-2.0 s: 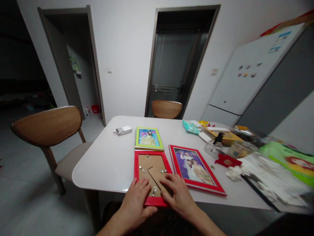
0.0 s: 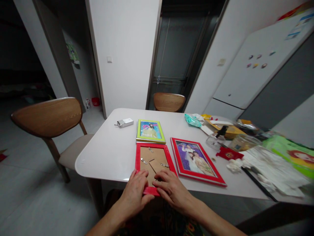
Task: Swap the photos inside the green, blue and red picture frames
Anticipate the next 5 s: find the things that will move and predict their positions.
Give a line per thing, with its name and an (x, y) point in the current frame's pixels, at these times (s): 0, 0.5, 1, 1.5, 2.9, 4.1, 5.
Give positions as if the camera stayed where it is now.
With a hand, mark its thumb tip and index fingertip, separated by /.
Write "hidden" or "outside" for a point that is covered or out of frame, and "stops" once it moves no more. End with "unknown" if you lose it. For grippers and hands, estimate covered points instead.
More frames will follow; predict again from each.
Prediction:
red picture frame: (156, 167) (156, 167) (156, 168) (154, 167) (164, 158) (200, 156) (197, 158)
red frame's brown backing board: (156, 167) (156, 167) (156, 167) (155, 164) (162, 154) hidden hidden
green picture frame: (150, 130) (150, 130) (150, 130) (150, 130) (150, 130) (152, 128) (154, 155)
left hand: (153, 197)/(150, 188) (151, 195)/(151, 180) (149, 197)/(149, 186) (149, 198)/(150, 179) (164, 185)/(164, 177) (155, 144)/(153, 134) (146, 151)/(143, 142)
right hand: (159, 189)/(152, 187) (167, 162)/(166, 165) (168, 163)/(165, 161) (144, 160)/(144, 165) (174, 160)/(167, 161) (180, 142)/(178, 136) (164, 177)/(158, 159)

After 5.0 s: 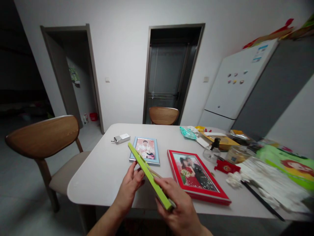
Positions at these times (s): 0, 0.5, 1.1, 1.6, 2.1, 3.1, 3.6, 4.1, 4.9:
green picture frame: (149, 175) (150, 190) (148, 188) (148, 187) (147, 186) (147, 187) (146, 187) (147, 187) (150, 186)
green frame's brown backing board: hidden (150, 189) (147, 187) (145, 186) (145, 182) (144, 188) (144, 187) (145, 186) (118, 178)
left hand: (141, 171)/(139, 161) (134, 186)/(130, 170) (132, 193)/(129, 175) (132, 192)/(129, 175) (131, 191)/(130, 175) (131, 191)/(129, 175) (130, 191)/(129, 175) (131, 190)/(128, 175) (108, 177)/(108, 178)
right hand: (160, 199)/(153, 179) (136, 230)/(126, 204) (161, 182)/(158, 183) (150, 179)/(147, 179) (134, 182)/(134, 185) (143, 168)/(141, 166) (147, 205)/(145, 206) (150, 195)/(146, 182) (160, 183)/(159, 171)

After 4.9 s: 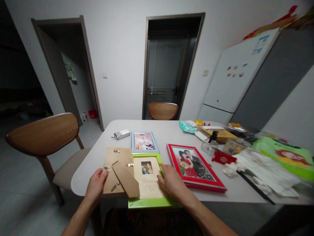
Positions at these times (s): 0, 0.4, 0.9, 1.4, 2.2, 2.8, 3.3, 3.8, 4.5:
green frame's brown backing board: (119, 171) (114, 179) (101, 177) stops
photo of woman in yellow dress with paper insert: (150, 177) (149, 177) (147, 169) (123, 175) (127, 176) (140, 168) (151, 175) (149, 172) (153, 173)
left hand: (110, 171)/(109, 172) (102, 177)/(99, 170) (158, 193)/(158, 170) (111, 187)/(107, 173) (126, 197)/(127, 178) (133, 171)/(135, 165) (137, 193)/(137, 178) (141, 198)/(142, 184) (146, 211)/(141, 182)
right hand: (159, 174)/(158, 164) (163, 171)/(162, 156) (158, 162)/(160, 149) (164, 171)/(161, 166) (138, 173)/(134, 167) (149, 165)/(145, 164) (158, 165)/(153, 160) (155, 165)/(153, 162) (158, 165)/(156, 163)

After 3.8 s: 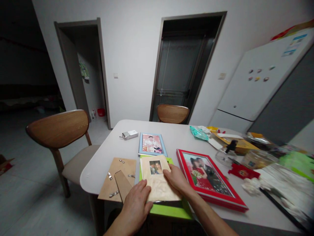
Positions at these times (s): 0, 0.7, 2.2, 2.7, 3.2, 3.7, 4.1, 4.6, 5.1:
green frame's brown backing board: (119, 179) (119, 179) (121, 176) (161, 182) (160, 179) (159, 179) stops
photo of woman in yellow dress with paper insert: (158, 178) (163, 179) (162, 184) hidden hidden hidden hidden hidden hidden
left hand: (150, 204)/(151, 189) (154, 219)/(150, 187) (110, 194)/(113, 182) (155, 206)/(157, 193) (156, 216)/(157, 201) (154, 213)/(154, 201) (152, 214)/(150, 201) (151, 215)/(150, 197) (150, 215)/(150, 198)
right hand: (166, 170)/(163, 167) (168, 171)/(166, 168) (123, 197)/(124, 180) (175, 200)/(167, 190) (171, 196)/(165, 187) (165, 205)/(158, 202) (171, 179)/(169, 178) (168, 178)/(167, 179) (146, 182)/(145, 181)

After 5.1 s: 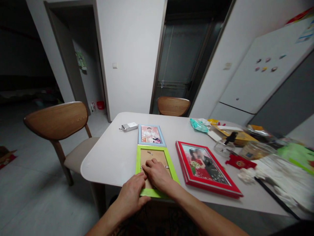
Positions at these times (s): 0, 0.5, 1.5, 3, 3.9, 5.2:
green picture frame: (156, 170) (156, 171) (156, 175) (153, 165) (205, 162) (202, 149)
photo of woman in yellow dress with paper insert: hidden hidden hidden hidden (206, 161) (203, 148)
blue picture frame: (151, 135) (151, 135) (151, 135) (151, 135) (151, 135) (159, 153)
pink portrait photo: (151, 134) (151, 134) (151, 134) (151, 134) (151, 134) (160, 152)
left hand: (148, 201)/(148, 186) (147, 202)/(147, 185) (147, 207)/(148, 181) (154, 188)/(159, 179) (198, 171)/(194, 161) (166, 188)/(163, 173)
right hand: (145, 172)/(143, 171) (151, 154)/(151, 155) (153, 152)/(154, 153) (189, 159)/(186, 160) (221, 160)/(218, 160) (191, 172)/(195, 155)

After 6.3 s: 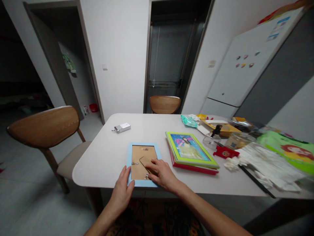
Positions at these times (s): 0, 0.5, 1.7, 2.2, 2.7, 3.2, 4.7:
blue picture frame: (144, 163) (146, 165) (146, 165) (146, 165) (145, 163) (150, 154) (149, 166)
blue frame's brown backing board: (144, 163) (145, 164) (146, 164) (145, 164) (143, 162) (130, 159) (105, 166)
left hand: (133, 180)/(131, 167) (140, 187)/(138, 173) (138, 187)/(135, 182) (138, 188)/(135, 182) (139, 188)/(136, 179) (124, 161)/(120, 155) (121, 160)/(119, 150)
right hand: (149, 176)/(146, 167) (148, 178)/(143, 177) (151, 160)/(148, 158) (153, 158)/(150, 156) (148, 168)/(146, 162) (141, 163)/(139, 157) (165, 165)/(166, 155)

